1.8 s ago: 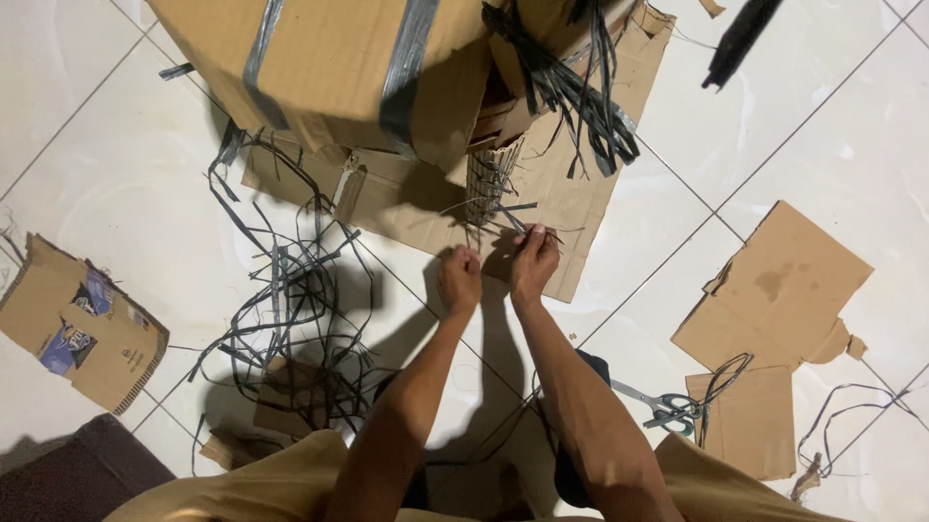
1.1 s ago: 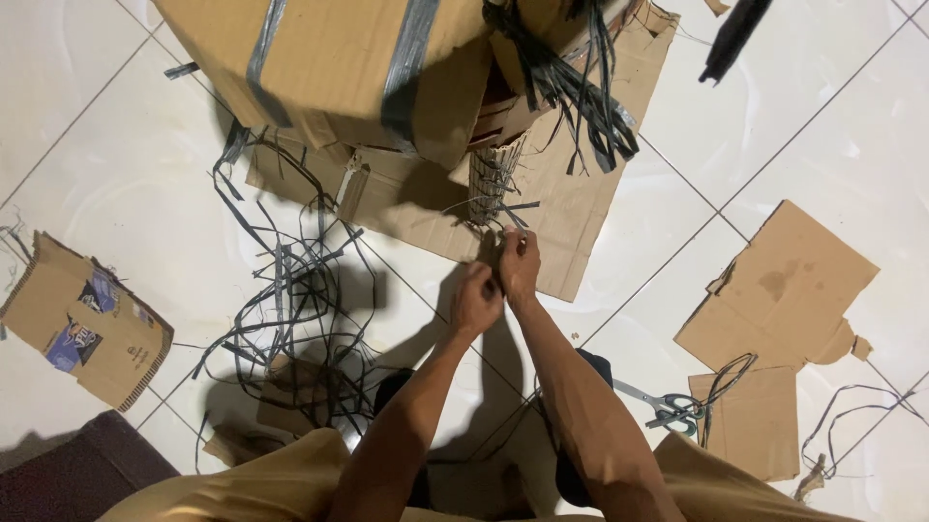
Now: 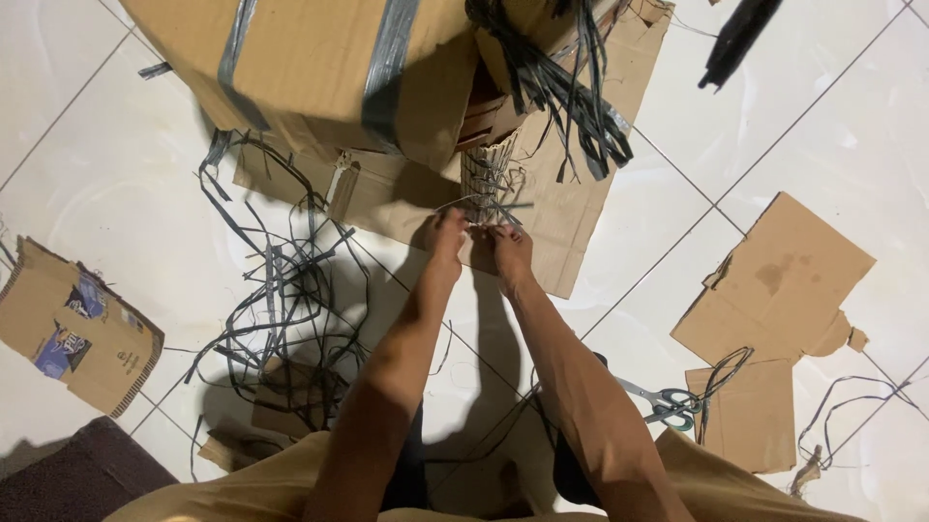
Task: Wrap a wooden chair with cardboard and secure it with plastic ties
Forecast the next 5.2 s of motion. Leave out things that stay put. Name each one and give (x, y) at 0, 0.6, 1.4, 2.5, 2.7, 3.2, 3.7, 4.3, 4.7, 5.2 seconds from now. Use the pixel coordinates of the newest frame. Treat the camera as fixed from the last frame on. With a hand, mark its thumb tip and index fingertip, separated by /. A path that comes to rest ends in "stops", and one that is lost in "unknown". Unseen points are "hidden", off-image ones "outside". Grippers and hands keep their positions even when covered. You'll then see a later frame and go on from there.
dark gray plastic tie: (480, 228) (478, 231) (470, 247) (469, 244) (470, 240) (465, 238) (459, 223) (463, 208) (470, 205) (483, 194)
left hand: (462, 211)/(458, 215) (459, 222)/(457, 218) (477, 231)/(471, 229) (472, 242)/(468, 236) (464, 251)/(464, 243) (454, 235)/(456, 256) (409, 221)/(410, 238) (469, 194)/(455, 198) (496, 191)/(486, 190) (525, 157)/(512, 167)
right hand: (491, 226)/(497, 234) (519, 252)/(516, 256) (458, 288)/(454, 294) (476, 229)/(472, 227) (472, 230)/(473, 231) (488, 236)/(477, 241) (503, 224)/(492, 230) (475, 227)/(468, 211) (474, 234)/(464, 210) (477, 239)/(462, 219)

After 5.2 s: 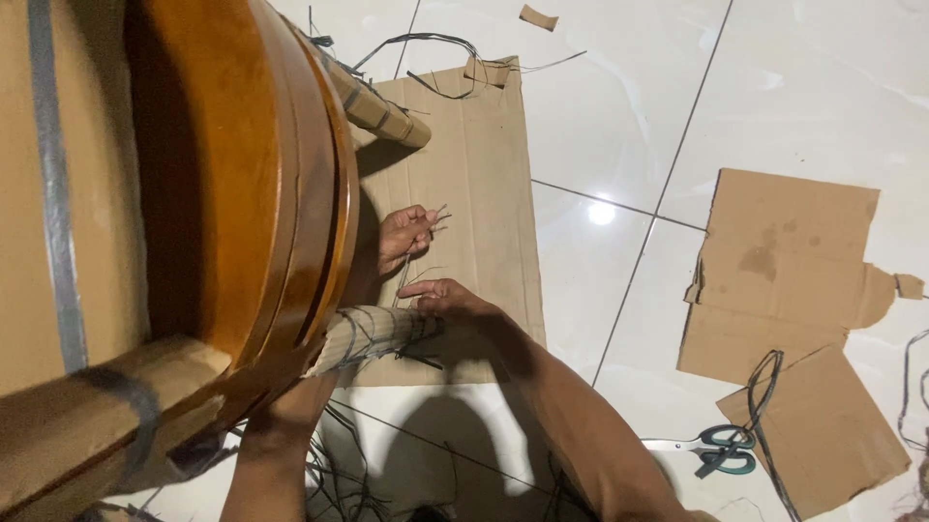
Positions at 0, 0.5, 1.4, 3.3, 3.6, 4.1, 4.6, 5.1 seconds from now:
dark gray plastic tie: (406, 264) (418, 258) (430, 293) (416, 294) (391, 303) (388, 324) (387, 325) (397, 304)
left hand: (433, 211)/(426, 225) (423, 212)/(426, 217) (382, 307)/(392, 305) (365, 299)/(357, 295) (333, 321)/(341, 329) (393, 338)/(398, 338) (389, 337)/(392, 334) (391, 305)/(396, 298)
right hand: (416, 310)/(397, 295) (410, 293)/(403, 290) (429, 284)/(429, 282) (465, 262)/(467, 260) (432, 295)/(425, 303) (399, 322)/(387, 318) (398, 330)/(387, 318) (406, 318)/(389, 310)

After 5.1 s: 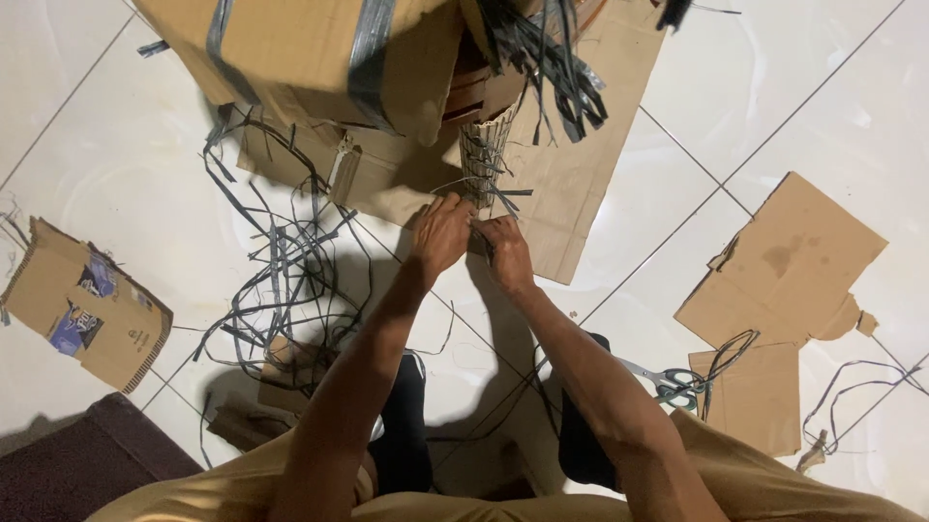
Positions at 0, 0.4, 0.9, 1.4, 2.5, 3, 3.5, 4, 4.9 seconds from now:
left hand: (464, 221)/(470, 216) (476, 236)/(475, 219) (469, 233)/(469, 232) (467, 240)/(469, 241) (483, 217)/(485, 225) (442, 205)/(446, 208) (438, 200)/(442, 203) (472, 214)/(465, 221) (476, 213)/(475, 219)
right hand: (484, 236)/(471, 222) (487, 238)/(473, 221) (485, 236)/(470, 219) (485, 233)/(478, 226) (487, 227)/(487, 227) (511, 215)/(513, 225) (514, 212)/(520, 193) (497, 216)/(495, 223) (482, 224)/(474, 229)

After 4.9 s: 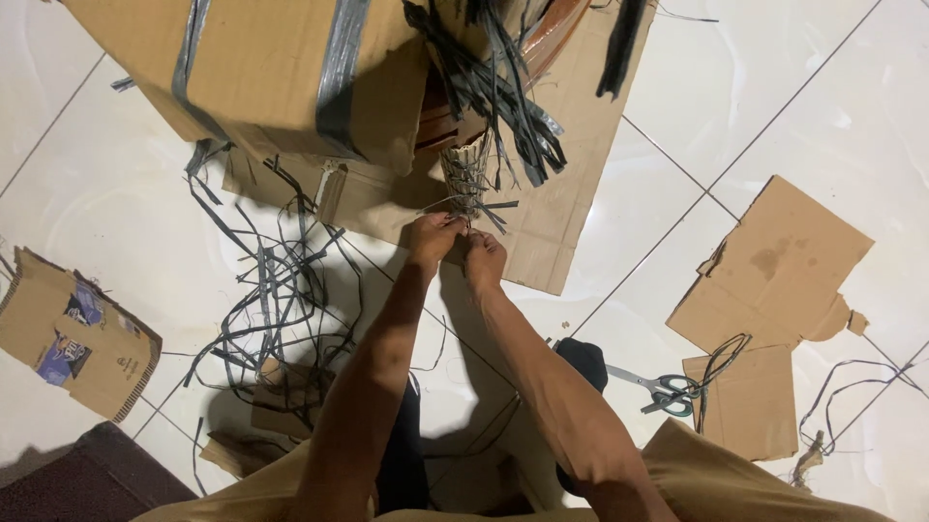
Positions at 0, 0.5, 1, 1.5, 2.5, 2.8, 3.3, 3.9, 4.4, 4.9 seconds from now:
left hand: (466, 223)/(465, 228) (462, 218)/(458, 221) (462, 221)/(457, 219) (458, 223)/(450, 220) (451, 222)/(449, 216) (446, 222)/(446, 215) (390, 199)/(373, 186) (93, 107)/(107, 117) (2, 60)/(89, 86) (47, 65)/(103, 57)
right hand: (471, 234)/(464, 239) (463, 236)/(459, 242) (467, 230)/(467, 236) (473, 226)/(466, 226) (484, 215)/(482, 221) (489, 214)/(481, 220) (603, 108)/(598, 114) (534, 209)/(556, 109) (499, 268)/(553, 144) (504, 247)/(540, 109)

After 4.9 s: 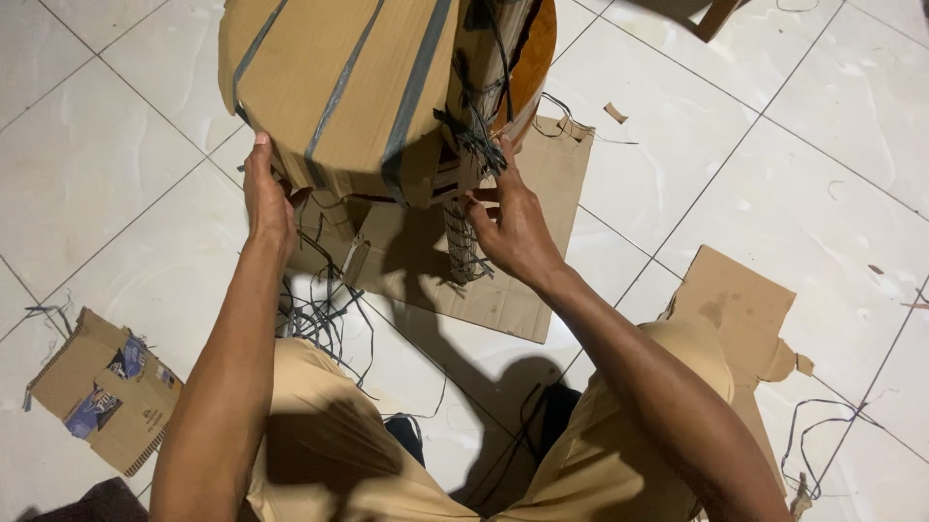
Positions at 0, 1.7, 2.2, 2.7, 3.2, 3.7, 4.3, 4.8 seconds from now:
right hand: (479, 205)/(492, 139) (479, 200)/(507, 140) (491, 218)/(496, 174) (472, 226)/(476, 181) (461, 232)/(465, 189) (456, 197)/(503, 145) (454, 194)/(506, 145) (564, 187)/(575, 157)

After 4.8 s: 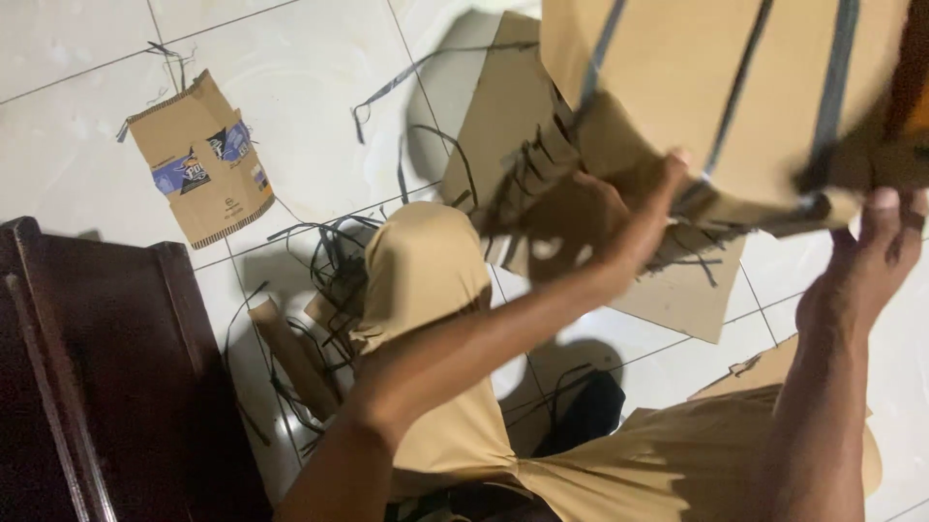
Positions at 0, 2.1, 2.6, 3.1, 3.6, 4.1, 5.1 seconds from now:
cardboard piece with torn blue label: (200, 160) (251, 180) (311, 178) (306, 199) (298, 113) (468, 118) (684, 305)
left hand: (684, 158)/(621, 171) (320, 213)/(312, 211) (319, 243)/(320, 241) (228, 196)/(240, 196) (175, 116)/(185, 101) (332, 11)/outside (585, 217)/(587, 101)
right hand: (882, 202)/(911, 173) (904, 281)/(905, 270) outside outside outside (885, 313)/(889, 273) (851, 322)/(829, 327)

